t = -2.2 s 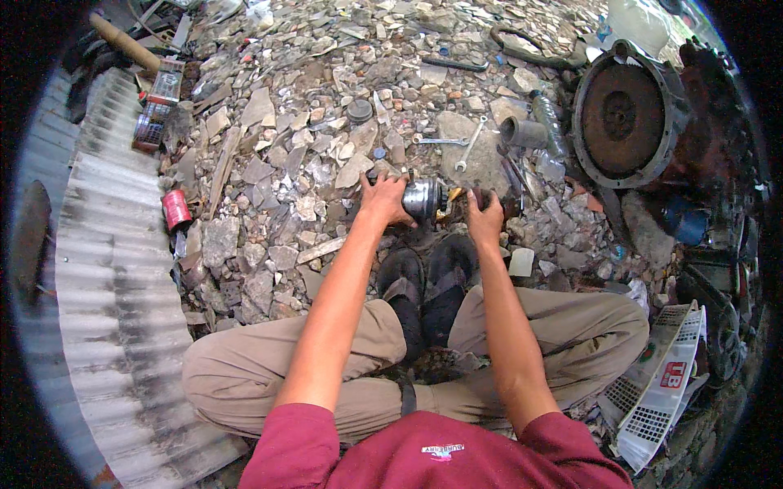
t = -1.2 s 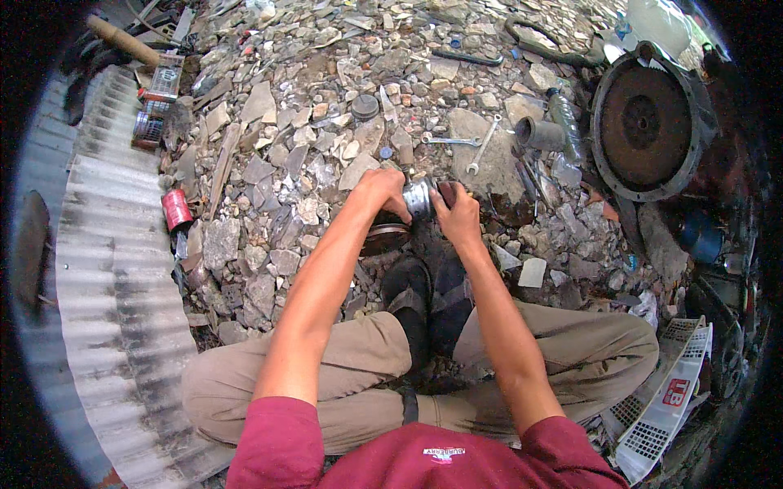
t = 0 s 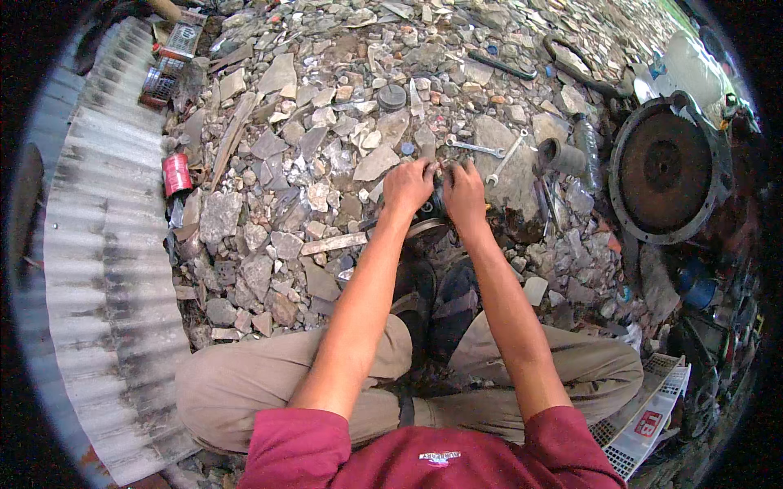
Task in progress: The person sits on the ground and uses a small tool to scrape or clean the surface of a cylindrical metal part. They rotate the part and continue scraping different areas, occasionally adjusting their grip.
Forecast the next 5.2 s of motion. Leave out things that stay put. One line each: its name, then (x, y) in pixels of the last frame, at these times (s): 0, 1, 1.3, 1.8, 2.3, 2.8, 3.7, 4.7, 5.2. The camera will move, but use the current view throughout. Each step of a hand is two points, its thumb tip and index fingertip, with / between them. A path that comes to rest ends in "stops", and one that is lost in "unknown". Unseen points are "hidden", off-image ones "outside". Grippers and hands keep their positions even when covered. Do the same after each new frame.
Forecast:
small piece of reddish-brown sandpaper: (448, 176) (459, 193) (457, 192) (457, 188) (445, 173) (502, 217) (454, 199) stops
left hand: (433, 167)/(423, 165) (432, 168)/(424, 166) (433, 169)/(426, 168) (435, 167)/(425, 171) (437, 170)/(428, 167) (436, 174)/(435, 161) (433, 175)/(420, 177) stops
right hand: (447, 176)/(450, 169) (452, 192)/(457, 182) (453, 195)/(454, 184) (453, 192)/(451, 180) (449, 179)/(444, 162) (494, 213)/(498, 206) (452, 198)/(457, 191) (449, 197)/(452, 188) (449, 196)/(451, 186)

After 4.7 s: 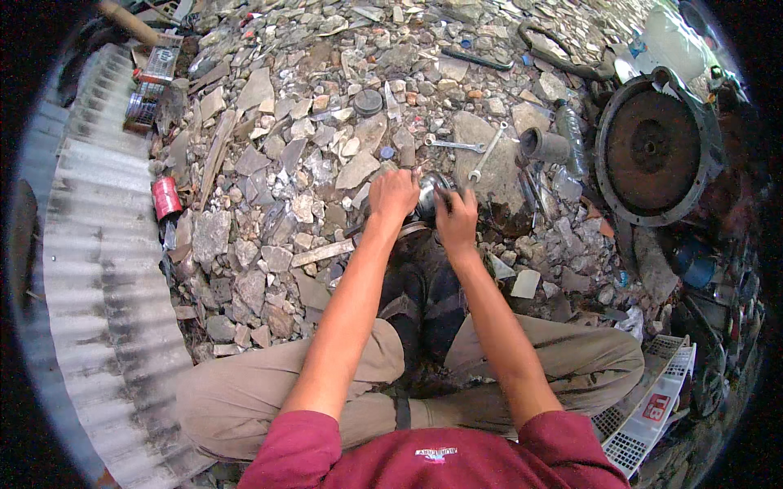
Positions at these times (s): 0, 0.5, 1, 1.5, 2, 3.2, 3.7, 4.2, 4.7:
small piece of reddish-brown sandpaper: (444, 197) (444, 199) (493, 190) (468, 197) (473, 175) (437, 197) (439, 184) (444, 200) (439, 181)
left hand: (418, 172)/(406, 184) (418, 173)/(405, 183) (420, 166)/(405, 159) (461, 174)/(459, 152) (461, 162)/(452, 162) (423, 166)/(413, 164) stops
right hand: (438, 197)/(440, 188) (438, 196)/(439, 186) (492, 178)/(496, 179) (472, 179)/(466, 175) (476, 188)/(471, 163) (432, 215)/(429, 191) (436, 201)/(435, 179) (438, 213)/(438, 192) (435, 193)/(434, 175)

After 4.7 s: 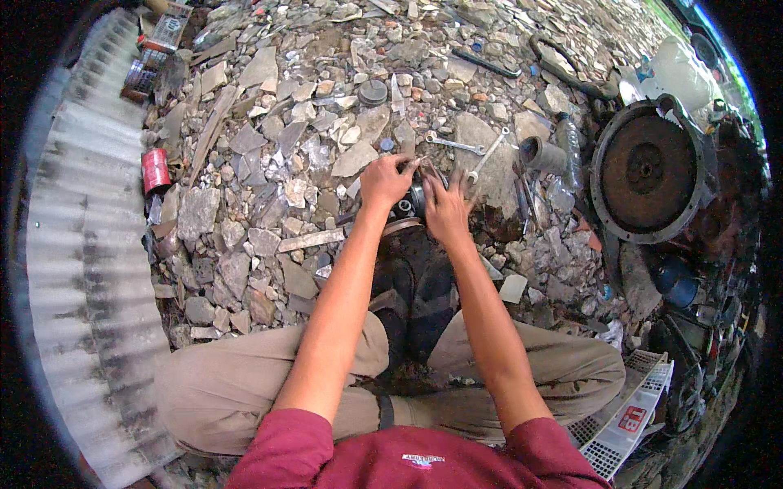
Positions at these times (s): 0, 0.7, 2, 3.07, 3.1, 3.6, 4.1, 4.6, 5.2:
metal pump with pulley: (410, 202) (406, 202) (400, 205) (400, 204) (394, 208) (401, 204) (399, 202) (402, 202) (411, 200)
small piece of reddish-brown sandpaper: (429, 178) (427, 192) (420, 180) (423, 172) (417, 180) (423, 173) (420, 197) (427, 184) (428, 159)
right hand: (425, 190)/(425, 172) (422, 204)/(418, 185) (413, 195)/(417, 178) (415, 191)/(418, 176) (409, 197)/(412, 181) (415, 190)/(421, 173) (413, 208)/(413, 192) (425, 191)/(425, 173) (432, 159)/(434, 163)

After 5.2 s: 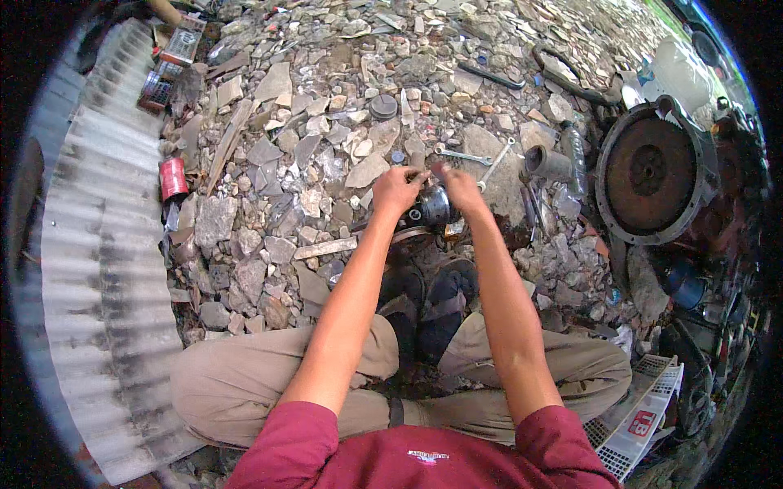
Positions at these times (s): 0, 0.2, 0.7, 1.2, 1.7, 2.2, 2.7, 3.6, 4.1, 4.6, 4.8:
small piece of reddish-brown sandpaper: (439, 170) (487, 179) (469, 201) (444, 199) (448, 194) (446, 186) (445, 198) (429, 189) (427, 200) (464, 208) (453, 193)
left hand: (429, 175)/(417, 174) (427, 174)/(415, 174) (428, 174)/(414, 174) (429, 174)/(417, 174) (434, 173)/(420, 174) (428, 170)/(415, 173) (429, 171)/(415, 177) (407, 151)/(410, 169) (396, 150)/(404, 168) (404, 179)/(395, 183) (402, 186)/(395, 187)
right hand: (444, 169)/(445, 173) (491, 176)/(487, 180) (468, 207)/(475, 200) (440, 198)/(446, 192) (443, 195)/(446, 188) (442, 189)/(445, 179) (439, 202)/(441, 193) (425, 194)/(429, 185) (428, 200)/(432, 194) (456, 210)/(461, 204) (445, 194)/(453, 184)

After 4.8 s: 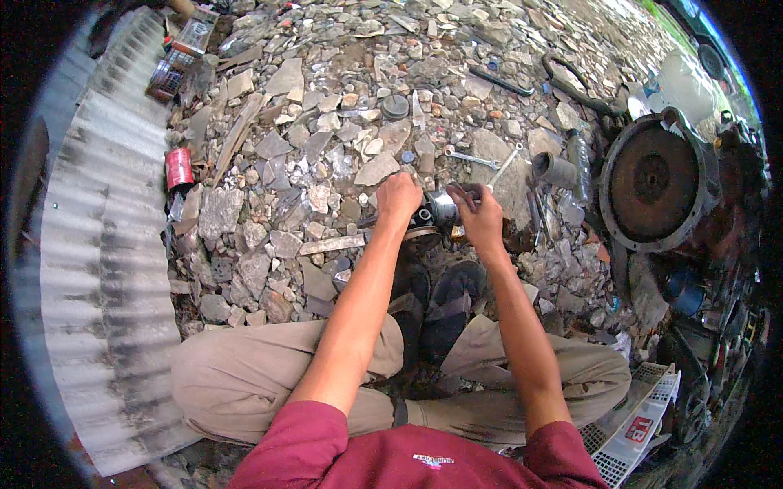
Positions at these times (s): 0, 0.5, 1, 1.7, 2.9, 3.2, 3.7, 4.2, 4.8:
small piece of reddish-brown sandpaper: (465, 194) (436, 199) (435, 196) (438, 200) (433, 212) (434, 210) (437, 202) (433, 209) (459, 220)
right hand: (457, 195)/(465, 186) (456, 222)/(436, 193) (453, 229)/(433, 188) (456, 231)/(434, 184) (456, 241)/(434, 192) (458, 243)/(435, 195) (453, 234)/(434, 183) (460, 240)/(437, 193) (470, 230)/(461, 208)

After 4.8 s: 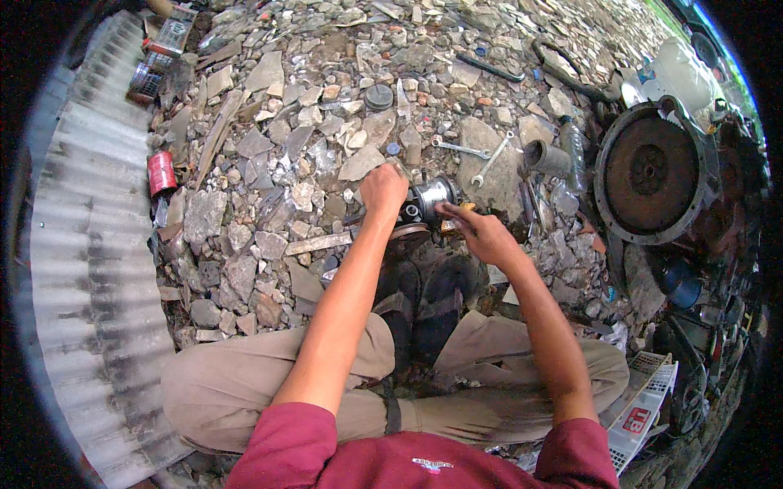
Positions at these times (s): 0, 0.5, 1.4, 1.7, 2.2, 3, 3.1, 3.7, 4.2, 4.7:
metal pump with pulley: (420, 204) (426, 204) (418, 204) (416, 201) (414, 203) (404, 184) (404, 186) (405, 193) stops
small piece of reddish-brown sandpaper: (450, 214) (496, 197) (490, 212) (466, 193) (456, 185) (466, 182) (462, 179) (446, 170) (444, 155) (447, 178)
left hand: (402, 168)/(393, 175) (431, 195)/(418, 184) (416, 229)/(400, 181) (414, 227)/(399, 186) (410, 230)/(404, 200) (383, 163)/(364, 163) (390, 169)/(366, 167) (395, 173)/(369, 181) stops
right hand: (461, 224)/(451, 201) (492, 202)/(497, 191) (481, 217)/(493, 209) (449, 190)/(465, 190) (446, 178)/(456, 182) (463, 178)/(470, 178) (453, 175)/(462, 175) (437, 171)/(449, 164) (437, 161)/(450, 154) (440, 182)/(451, 175)

